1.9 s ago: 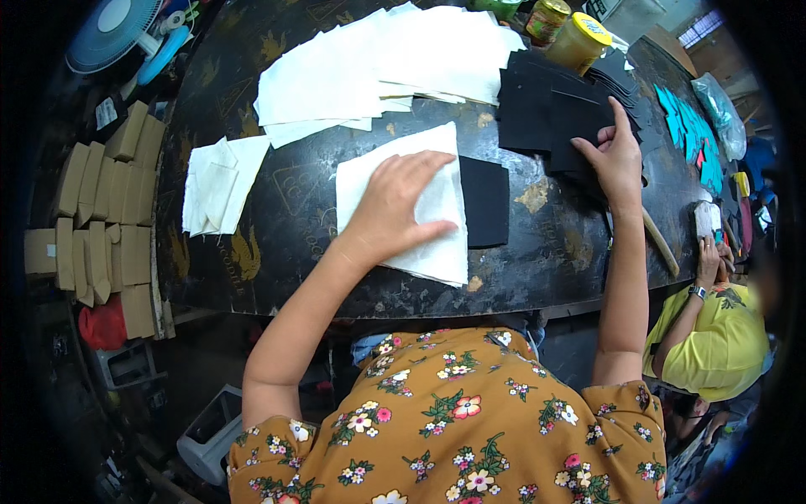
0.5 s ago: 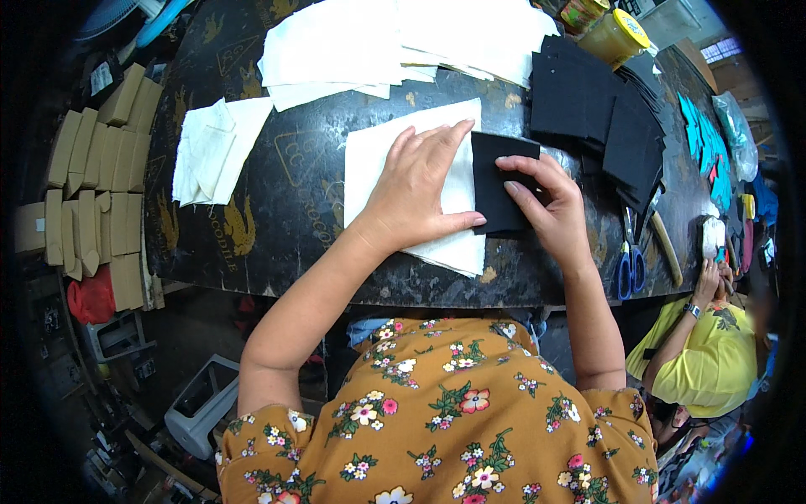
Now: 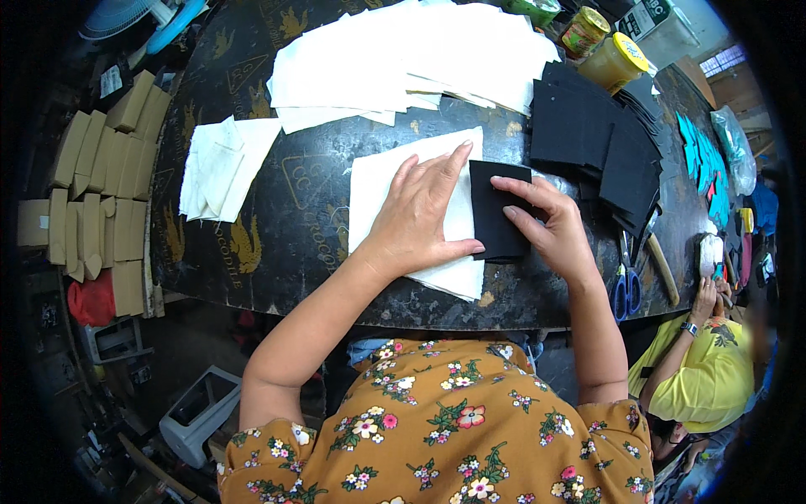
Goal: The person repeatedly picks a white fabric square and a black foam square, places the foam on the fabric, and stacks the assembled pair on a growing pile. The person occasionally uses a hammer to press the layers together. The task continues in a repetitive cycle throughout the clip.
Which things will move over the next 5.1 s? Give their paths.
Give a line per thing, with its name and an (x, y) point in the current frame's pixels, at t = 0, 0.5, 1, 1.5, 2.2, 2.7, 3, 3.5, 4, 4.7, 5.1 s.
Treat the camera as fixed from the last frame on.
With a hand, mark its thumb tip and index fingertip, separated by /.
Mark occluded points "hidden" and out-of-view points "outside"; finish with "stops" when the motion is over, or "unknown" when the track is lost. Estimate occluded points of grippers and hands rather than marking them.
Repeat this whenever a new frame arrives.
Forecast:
white fabric square: (485, 53) (485, 53) (485, 53) (497, 46) (484, 60) (486, 246) (435, 213) (428, 210) stops
black foam square: hidden hidden hidden hidden hidden (569, 105) (520, 123) (566, 223) (522, 220) (510, 210) (510, 213)
left hand: (478, 250)/(467, 144) (477, 250)/(478, 175) (438, 24)/outside (471, 8)/outside outside (433, 102)/(458, 88) (441, 149)/(430, 148) (444, 149)/(435, 141) (470, 223)/(474, 186) (479, 223)/(481, 171) (487, 242)/(485, 177)
right hand: (508, 214)/(496, 180) (501, 217)/(501, 183) (461, 265)/(472, 177) (468, 256)/(489, 169) (508, 140)/(537, 70) (494, 143)/(511, 82) (535, 128)/(553, 71) (586, 233)/(585, 199) (546, 236)/(539, 211) (531, 226)/(524, 202) (533, 220)/(529, 193)

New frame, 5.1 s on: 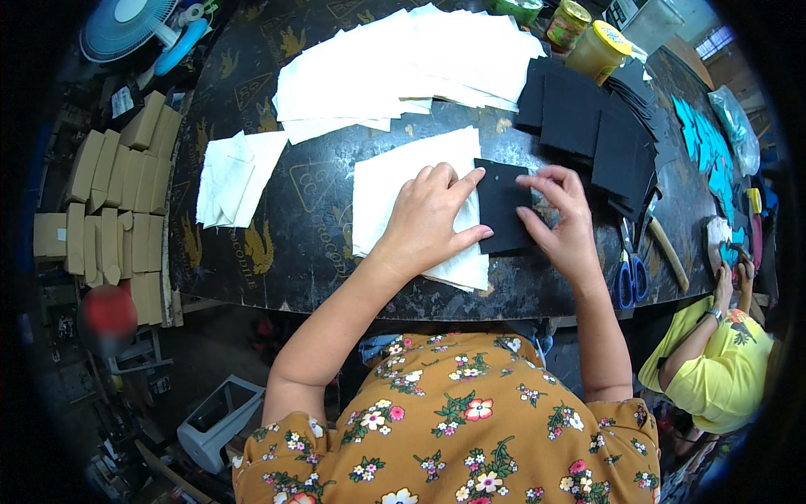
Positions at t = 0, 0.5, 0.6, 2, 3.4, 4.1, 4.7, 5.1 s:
white fabric square: hidden (457, 51) (457, 51) (502, 23) (516, 152) (431, 207) stops
left hand: (485, 235)/(479, 173) (434, 98)/(418, 76) (422, 56)/(402, 42) outside (505, 90)/(498, 23) (374, 194)/(373, 157) (478, 279)/(477, 171) (484, 249)/(470, 150)
right hand: (528, 211)/(522, 185) (478, 214)/(482, 147) (483, 198)/(491, 131) (473, 104)/(521, 31) (565, 103)/(532, 62) (506, 177)/(526, 118) (619, 158)/(633, 129) (636, 149)/(642, 133)

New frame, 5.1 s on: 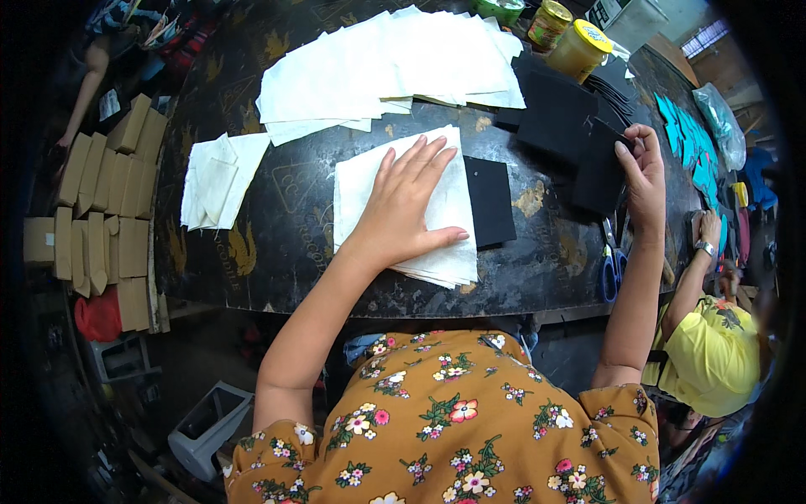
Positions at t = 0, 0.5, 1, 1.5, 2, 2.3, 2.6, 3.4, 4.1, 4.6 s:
black foam square: (602, 170) (597, 183) (492, 193) (490, 199) stops
white fabric square: hidden hidden hidden hidden hidden (335, 76) (335, 76) (307, 70) (431, 221) (411, 205)
left hand: (465, 247)/(450, 148) (473, 259)/(454, 149) (468, 264)/(453, 145) (472, 247)/(451, 143) (474, 248)/(451, 142) (469, 247)/(456, 152) (451, 197)/(443, 132) (271, 40)/(266, 38) (375, 146)/(372, 143) (355, 174)/(343, 150)
right hand: (616, 144)/(622, 128) (604, 147)/(594, 133) (492, 185)/(486, 150) (496, 194)/(488, 165) (492, 187)/(482, 159) (489, 190)/(483, 156) (475, 201)/(470, 168) (492, 154)/(484, 117) (509, 170)/(495, 148) (593, 183)/(594, 172)

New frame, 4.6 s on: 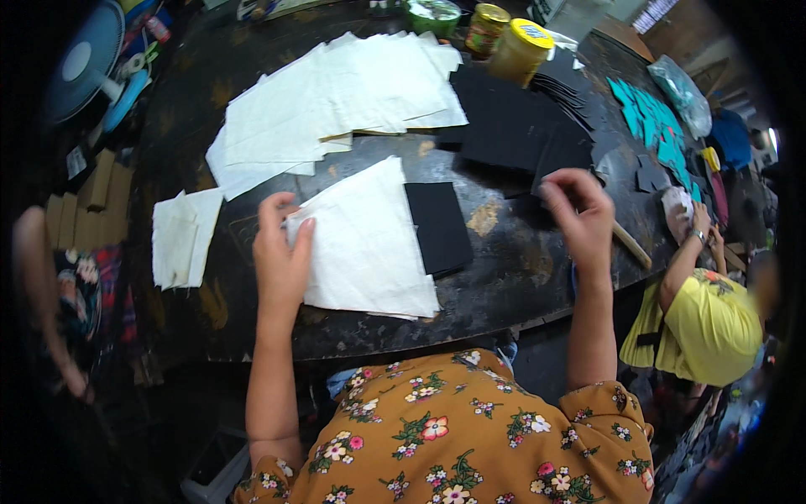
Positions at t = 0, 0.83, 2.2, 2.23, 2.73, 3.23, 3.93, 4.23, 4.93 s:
black foam square: (562, 164) (481, 237) (439, 232) (439, 232) (433, 230) (433, 230) (433, 230) (433, 230) (436, 222)
wooden-handled hammer: (625, 239) (625, 239) (625, 239) (625, 239) (625, 239) (621, 225) (463, 192) (462, 234) (496, 270)
left hand: (306, 219)/(291, 197) (398, 253)/(389, 207) (423, 273)/(406, 212) (422, 272)/(407, 212) (380, 252)/(351, 200) (324, 233)/(300, 204) (334, 228)/(312, 201) (334, 228)/(313, 201) (355, 217)/(338, 181)
right hand: (547, 189)/(547, 178) (485, 202)/(474, 188) (440, 210)/(428, 195) (441, 208)/(428, 193) (454, 239)/(447, 195) (618, 224)/(625, 214) (462, 212)/(464, 187) (468, 244)/(469, 219) (490, 292)/(486, 269)

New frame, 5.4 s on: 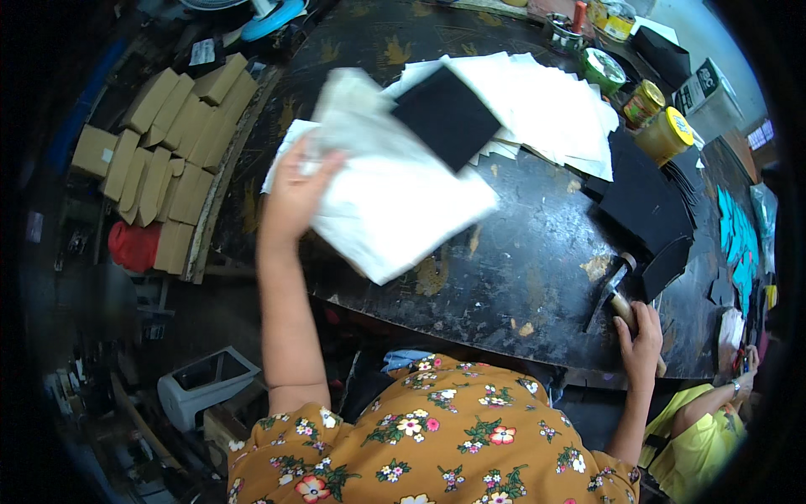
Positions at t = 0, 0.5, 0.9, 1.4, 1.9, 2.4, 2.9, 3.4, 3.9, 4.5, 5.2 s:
white fabric square: (390, 189) (324, 195) (313, 188) stops
black foam square: (446, 118) (349, 135) (342, 131) stops
stack of fabric and foam pairs: (401, 174) (328, 182) (319, 177) stops
white fabric square: hidden hidden (482, 101) (477, 96) (476, 241) stops
black foam square: hidden hidden (664, 267) (664, 267) (664, 267) (664, 267) (664, 267) (664, 267) (655, 272) (573, 276) (549, 262)
left hand: (346, 161)/(346, 141) (338, 140)/(324, 115) (486, 130)/(467, 113) (459, 95)/(458, 88) (533, 303)/(553, 278) (569, 324)/(584, 300) (599, 333)/(608, 321) (564, 404)/(573, 399) (556, 395)/(561, 386) (502, 272)/(514, 226) (502, 281)/(514, 246)
right hand: (624, 321)/(635, 305) (608, 302)/(618, 315) (641, 328)/(649, 339) (622, 325)/(634, 335) (602, 309)/(607, 306) (572, 315)/(564, 309) (605, 396)/(607, 328) (674, 277)/(677, 283) (667, 269)/(682, 280) (578, 282)/(578, 258) (553, 265)/(549, 249)

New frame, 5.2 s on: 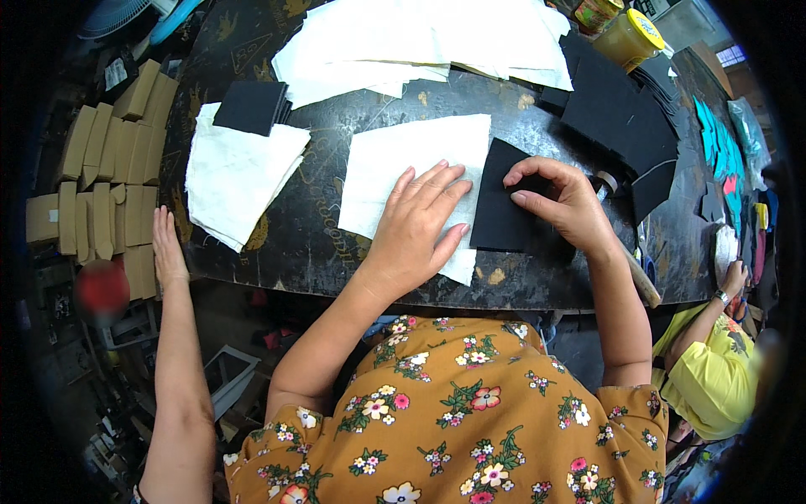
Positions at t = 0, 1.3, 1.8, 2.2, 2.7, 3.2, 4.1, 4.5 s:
white fabric square: hidden hidden (374, 28) (374, 28) (373, 27) outside (426, 208) (418, 197)
left hand: (460, 228)/(466, 185) (472, 237)/(476, 188) (477, 226)/(470, 173) (498, 230)/(508, 190) (342, 34)/(315, 26) outside (387, 210)/(377, 167) (374, 204)/(364, 160)
right hand: (517, 200)/(509, 182) (518, 181)/(506, 154) (508, 190)/(503, 157) (518, 241)/(536, 249) (520, 296)/(544, 285) (511, 271)/(518, 266) (499, 333)/(485, 301) (583, 280)/(598, 276)

